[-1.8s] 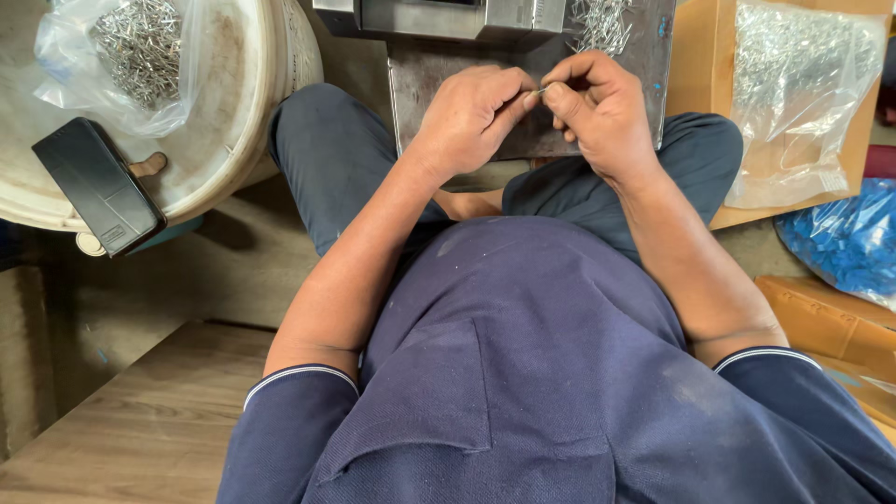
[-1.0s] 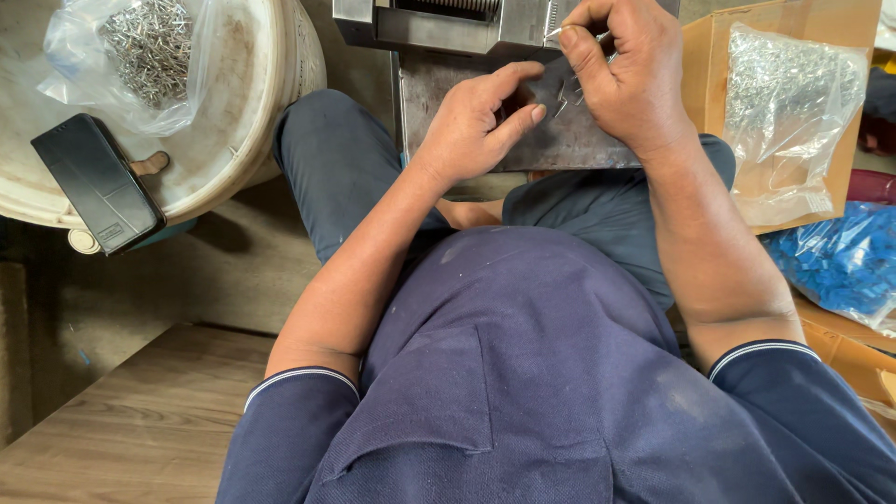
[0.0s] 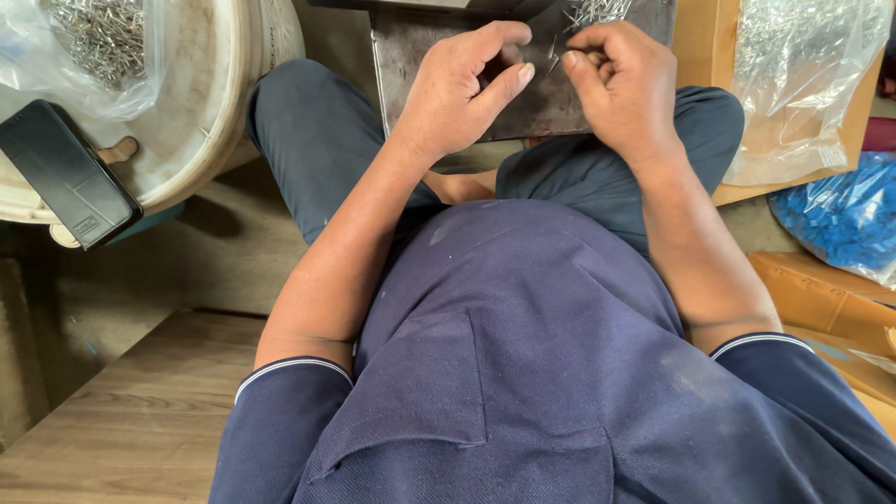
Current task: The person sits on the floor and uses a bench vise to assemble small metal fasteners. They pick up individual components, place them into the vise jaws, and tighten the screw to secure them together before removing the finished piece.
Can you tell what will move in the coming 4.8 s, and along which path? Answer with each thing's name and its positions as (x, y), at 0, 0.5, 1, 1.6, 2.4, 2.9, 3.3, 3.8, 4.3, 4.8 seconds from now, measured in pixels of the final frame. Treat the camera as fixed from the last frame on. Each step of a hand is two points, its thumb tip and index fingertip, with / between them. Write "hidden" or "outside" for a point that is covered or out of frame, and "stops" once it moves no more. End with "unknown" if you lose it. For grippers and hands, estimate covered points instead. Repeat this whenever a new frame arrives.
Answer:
small metal pin: hidden (549, 76) (533, 63) (539, 48) outside hidden hidden hidden hidden hidden
small metal pin: hidden hidden hidden hidden hidden hidden hidden hidden (534, 61) (549, 20)
left hand: (528, 73)/(524, 37) (528, 73)/(526, 40) (537, 81)/(530, 75) (533, 66)/(535, 38) (533, 74)/(534, 10) (533, 73)/(532, 8) (530, 74)/(528, 16) (532, 76)/(533, 35) (532, 73)/(524, 71) (535, 82)/(533, 13)
right hand: (574, 60)/(578, 47) (560, 65)/(565, 57) (537, 61)/(552, 62) (549, 44)/(562, 47) outside outside (556, 63)/(560, 58) (553, 56)/(553, 60) (547, 57)/(547, 57) (571, 16)/(575, 14)

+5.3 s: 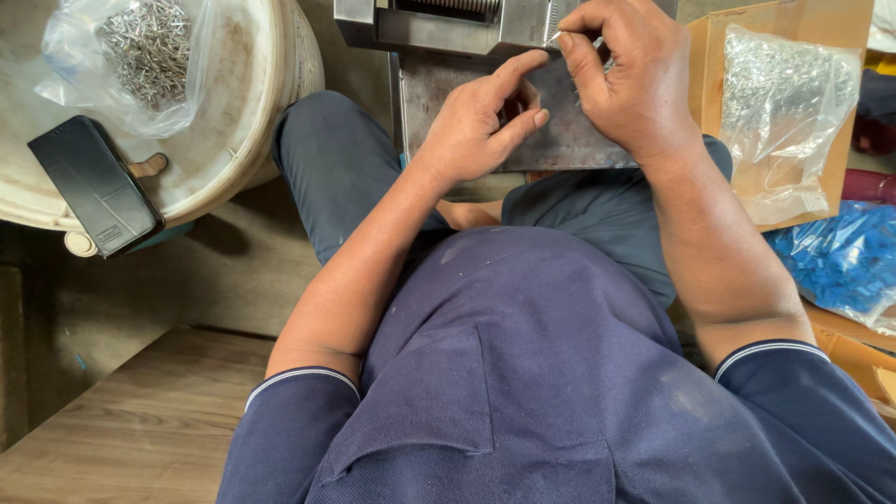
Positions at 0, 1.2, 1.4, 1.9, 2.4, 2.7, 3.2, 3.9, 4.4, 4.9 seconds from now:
left hand: (544, 117)/(548, 52) (533, 117)/(539, 64) (535, 121)/(540, 69) outside outside outside outside outside outside outside
right hand: (568, 34)/(574, 33) (601, 127)/(608, 117) (613, 122)/(612, 113) (638, 121)/(636, 114) (640, 127)/(639, 121) (641, 127)/(642, 123) (651, 110)/(651, 99) (499, 63)/outside (514, 28)/outside (509, 14)/outside

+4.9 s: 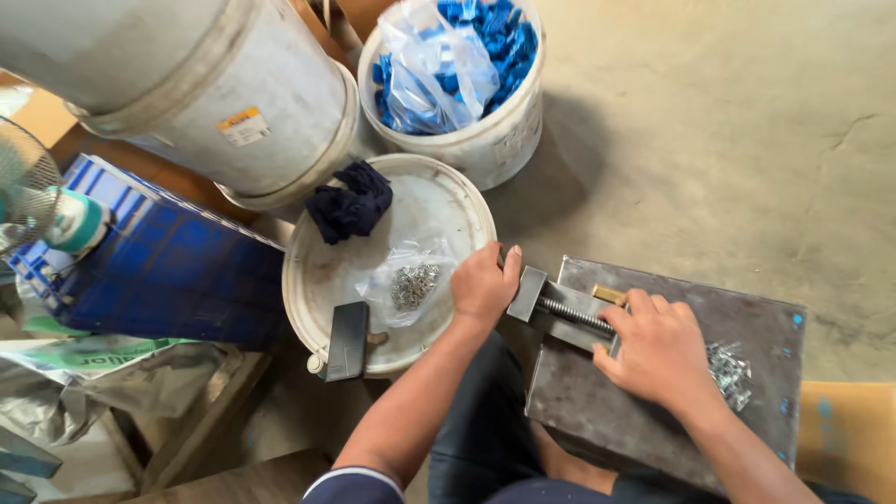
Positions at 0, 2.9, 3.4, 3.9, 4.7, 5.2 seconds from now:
steel vise screw handle: (501, 256) (474, 291) stops
brass block: (609, 294) hidden (664, 337) (653, 345) (632, 372) (635, 372)
left hand: (511, 243)/(497, 253) (615, 403)/(632, 316) (610, 396)/(627, 322) (610, 387)/(626, 324) stops

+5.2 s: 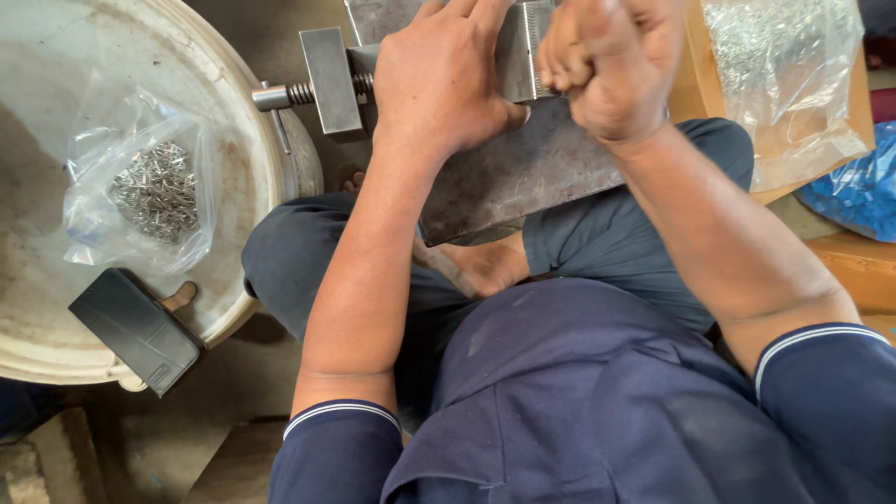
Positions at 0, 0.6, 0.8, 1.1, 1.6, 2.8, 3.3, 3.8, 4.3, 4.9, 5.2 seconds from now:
steel vise screw handle: (272, 98) (272, 98) (272, 98) (272, 98) (272, 98) (272, 98) (272, 98) (272, 98) (264, 146) (269, 129) (282, 128)
brass block: (549, 67) (550, 65) (548, 65) (546, 70) hidden hidden outside (465, 27) stops
left hand: (516, 107)/(500, 1) (539, 112)/outside (542, 108)/(508, 4) (536, 111)/(497, 20) (541, 110)/(501, 8) (550, 105)/outside (555, 74)/outside outside (110, 81)/(160, 3) (80, 110)/(173, 76) (283, 10)/outside
right hand: (618, 5)/(591, 75) outside/(596, 37) outside/(598, 36) outside/(595, 37) (653, 26)/(627, 77) unknown

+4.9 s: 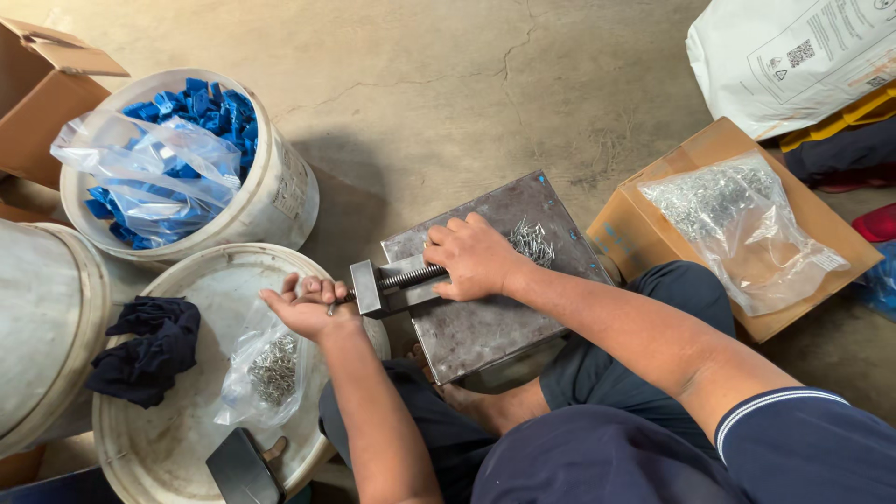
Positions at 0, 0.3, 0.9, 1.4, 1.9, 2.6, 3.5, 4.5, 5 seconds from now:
steel vise screw handle: (335, 301) (344, 301) (330, 295) (335, 289) (314, 291) stops
bunch of assembled metal pins: hidden hidden hidden hidden (444, 231) (437, 260) (443, 288) (433, 296) (413, 313)
left hand: (256, 300)/(293, 281) (338, 246)/(321, 247) (325, 300)/(333, 288) (323, 282)/(332, 280) (325, 307)/(311, 306) (399, 267)/(461, 267) (438, 274)/(452, 273) (429, 282)/(436, 285) (413, 301)/(419, 306)
right hand: (440, 292)/(436, 265) (443, 297)/(438, 268) (441, 286)/(436, 259) (430, 278)/(427, 249) (452, 256)/(440, 191) (451, 290)/(424, 235) (477, 288)/(477, 238) (502, 271)/(495, 253) (452, 273)/(463, 265)

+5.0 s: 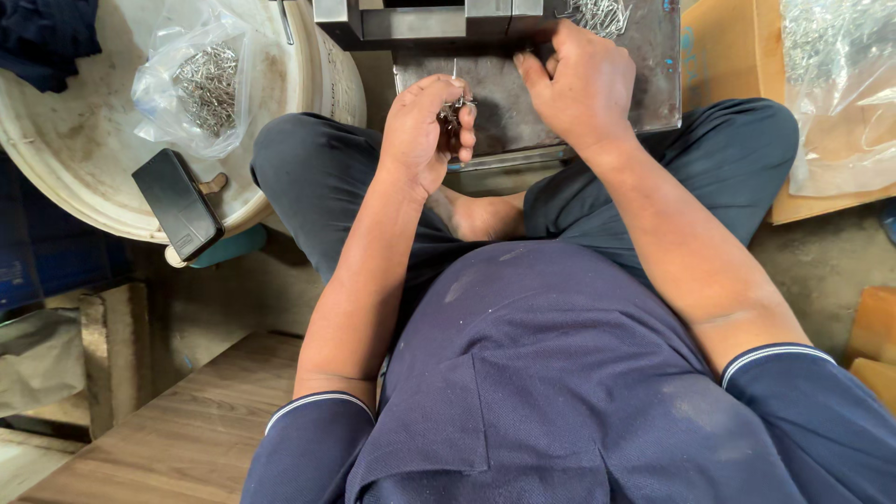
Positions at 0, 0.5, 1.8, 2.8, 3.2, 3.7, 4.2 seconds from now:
steel vise screw handle: (283, 14) (283, 14) (283, 14) (283, 14) (283, 14) (283, 14) (329, 4)
bunch of assembled metal pins: (455, 106) (451, 110) (490, 99) hidden hidden hidden hidden
left hand: (456, 85)/(463, 96) (457, 86)/(464, 97) (490, 68)/(500, 78) (220, 89)/(225, 98) (154, 99)/(160, 109) (260, 9)/(272, 27) outside
right hand: (525, 57)/(547, 50) (527, 78)/(530, 75) (502, 93)/(507, 91) (604, 61)/(614, 60) (626, 58)/(632, 63) (663, 37)/(664, 32) (657, 54)/(665, 49)

